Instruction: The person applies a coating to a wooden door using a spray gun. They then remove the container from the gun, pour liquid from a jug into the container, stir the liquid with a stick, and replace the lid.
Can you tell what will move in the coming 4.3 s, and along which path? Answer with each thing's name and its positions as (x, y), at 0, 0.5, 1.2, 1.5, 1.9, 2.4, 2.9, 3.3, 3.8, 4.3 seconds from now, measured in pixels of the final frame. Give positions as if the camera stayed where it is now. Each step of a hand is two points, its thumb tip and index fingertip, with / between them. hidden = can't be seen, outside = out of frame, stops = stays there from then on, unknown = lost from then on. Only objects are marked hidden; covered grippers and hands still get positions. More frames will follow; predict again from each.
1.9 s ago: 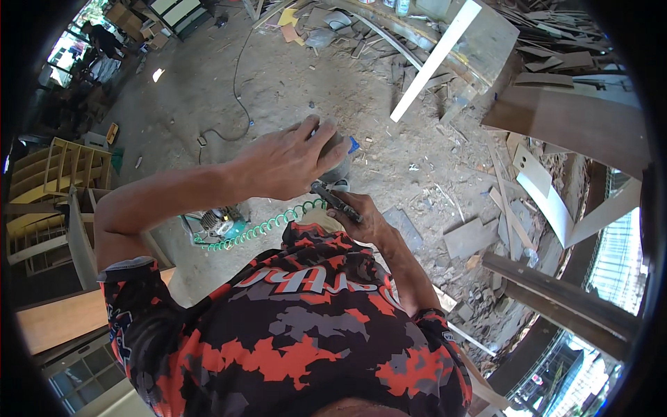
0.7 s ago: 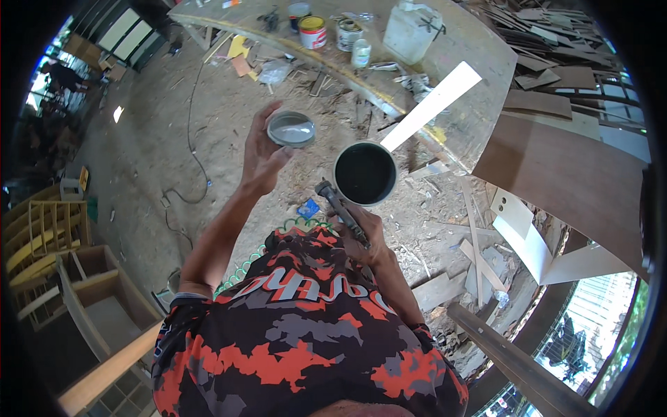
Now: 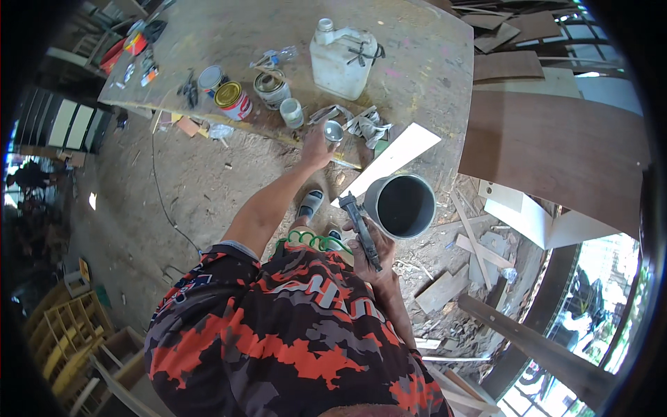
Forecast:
spray gun with metal cup: (390, 211) (376, 176) (362, 167) (354, 155) (319, 151) (251, 176) (233, 179) (229, 177) stops
white plastic jug: (343, 63) (343, 63) (352, 57) (327, 15) (228, 62) (156, 126) (135, 122) (130, 118) stops
left hand: (335, 145)/(325, 118) (345, 126)/(332, 103) (358, 24)/(360, 29) (321, 0)/outside (209, 88)/(194, 66) (162, 169)/(149, 151) (143, 172)/(139, 161) (136, 173)/(135, 155) stops
right hand: (350, 240)/(352, 226) (334, 202)/(341, 185) (326, 196)/(331, 184) (322, 192)/(328, 174) (304, 198)/(303, 179) (267, 220)/(259, 203) (251, 226)/(243, 213) (248, 226)/(242, 218) stops

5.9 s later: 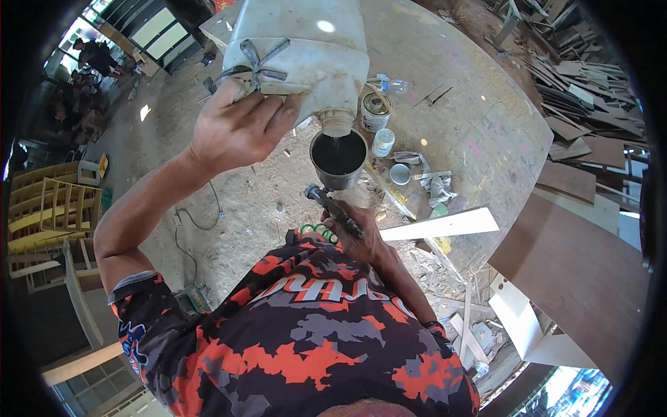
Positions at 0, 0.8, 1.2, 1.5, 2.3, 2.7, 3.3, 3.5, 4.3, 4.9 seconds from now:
spray gun with metal cup: (338, 171) (410, 195) (429, 191) (428, 189) (361, 166) (310, 179) (307, 190) (298, 184) (302, 178) (306, 171)
white plastic jug: (298, 56) (441, 90) (449, 115) (452, 115) (438, 108) stops
wooden stirring stick: (379, 95) (379, 95) (379, 95) (379, 95) (379, 95) (379, 95) (379, 95) (379, 95) (405, 104) (315, 133)
left hand: (277, 113)/(288, 103) (444, 73)/(430, 62) (462, 104)/(456, 89) (461, 105)/(461, 86) (366, 195)/(344, 152) (328, 188)/(306, 160) (318, 197)/(302, 167) (319, 196)/(302, 164) (319, 190)/(305, 158) (322, 183)/(310, 152)
right hand: (329, 222)/(327, 212) (374, 224)/(377, 213) (384, 210)/(390, 199) (379, 207)/(388, 194) (326, 204)/(338, 178) (299, 221)/(298, 200) (317, 263)/(312, 243) (336, 209)/(331, 190) (398, 105)/(402, 109) (336, 122)/(323, 106)

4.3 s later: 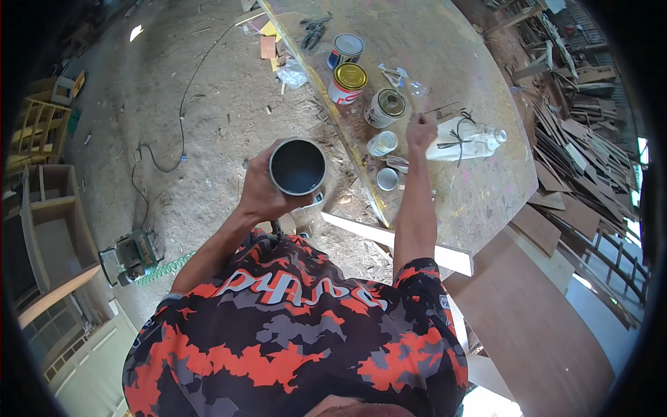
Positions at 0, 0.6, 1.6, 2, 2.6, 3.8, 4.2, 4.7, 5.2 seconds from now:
spray gun with metal cup: (297, 175) (305, 171) (311, 179) (310, 179) (310, 178) (316, 176) stops
wooden stirring stick: (420, 113) (353, 163) (316, 169) (309, 175) (304, 172) (315, 155) (320, 168) (319, 162) (313, 155)
left hand: (314, 194)/(307, 152) (321, 190)/(317, 149) (323, 196)/(324, 158) (325, 197)/(324, 158) (326, 197)/(325, 157) (328, 194)/(327, 155) stops
right hand: (413, 111)/(414, 116) (385, 157)/(380, 134) (321, 171)/(314, 156) (320, 173)/(312, 157) (318, 174)/(311, 158) (327, 165)/(320, 151) stops

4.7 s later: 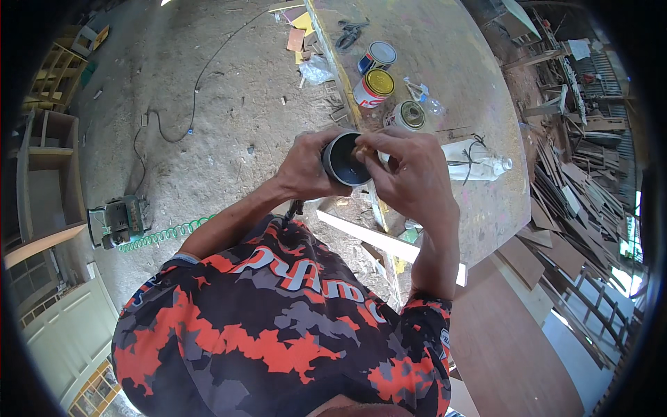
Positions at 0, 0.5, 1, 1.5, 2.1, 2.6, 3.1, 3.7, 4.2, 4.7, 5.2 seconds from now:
spray gun with metal cup: (344, 166) (345, 165) (342, 164) (347, 163) (347, 164) (345, 163) (347, 161) (347, 160) (350, 161) (350, 161) (346, 152)
wooden stirring stick: (362, 150) (359, 142) (359, 156) (370, 142) (369, 141) (359, 140) (368, 137) (366, 156) (375, 149) (376, 155) (437, 152)
left hand: (353, 184)/(361, 146) (353, 184)/(360, 144) (354, 186)/(363, 144) (356, 185)/(363, 143) (354, 185)/(362, 143) (353, 184)/(360, 142) (352, 182)/(359, 141) (353, 183)/(361, 141) (355, 183)/(362, 141) (354, 182)/(360, 142) (350, 175)/(356, 131)
right hand: (364, 157)/(360, 142) (368, 158)/(366, 142) (366, 157)/(365, 142) (372, 153)/(370, 137) (370, 152)/(369, 135) (368, 152)/(366, 136) (374, 145)/(375, 129) (374, 159)/(375, 142) (384, 153)/(387, 136) (383, 157)/(386, 139) (492, 158)/(502, 137)

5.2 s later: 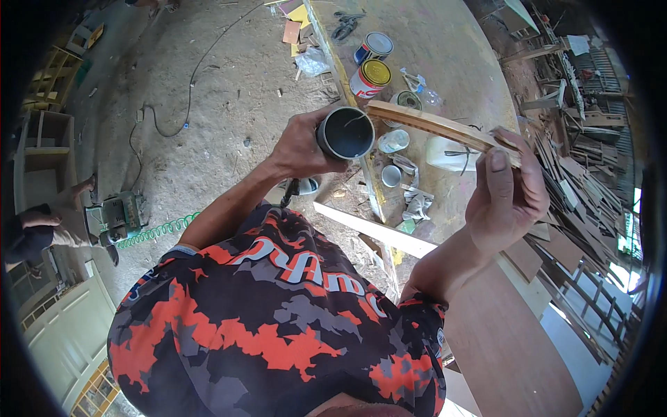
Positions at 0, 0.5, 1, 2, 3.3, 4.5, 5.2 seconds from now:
spray gun with metal cup: (343, 142) (339, 136) (329, 123) (308, 93) (282, 59) (265, 31) (129, 95)
wooden stirring stick: (442, 128) (433, 108) (392, 111) (395, 88) (395, 45) hidden hidden
left hand: (347, 164)/(353, 120) (343, 158)/(349, 115) (333, 145)/(340, 105) (319, 113)/(321, 78) (296, 77)/(299, 53) (266, 51)/(272, 20) (138, 108)/(127, 82)
right hand: (493, 147)/(503, 125) (487, 149)/(499, 128) (433, 138)/(439, 126) (410, 101)/(410, 103) (503, 119)/(505, 125) (363, 163)/(380, 137) (318, 120)/(334, 91)

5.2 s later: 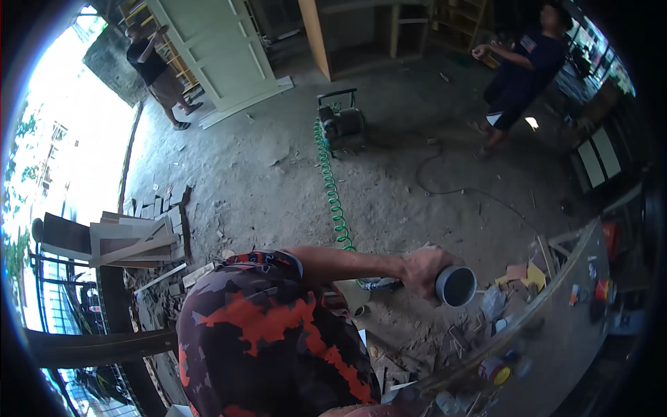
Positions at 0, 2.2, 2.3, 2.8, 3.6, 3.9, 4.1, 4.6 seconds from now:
spray gun with metal cup: (450, 286) (352, 67) (353, 67) (356, 67) (366, 61) (359, 52) (355, 46) (327, 42)
left hand: (436, 303)/(462, 277) (369, 64)/(354, 56) (370, 65)/(355, 56) (371, 64)/(358, 59) (379, 59)/(367, 55) (373, 50)/(359, 46) (368, 42)/(352, 40) (339, 37)/(323, 37)
right hand: (416, 387)/(437, 395) (359, 43)/(341, 35) (362, 44)/(344, 39) (363, 44)/(342, 42) (371, 41)/(354, 38) (364, 34)/(348, 28) (358, 29)/(345, 21) (331, 24)/(324, 15)

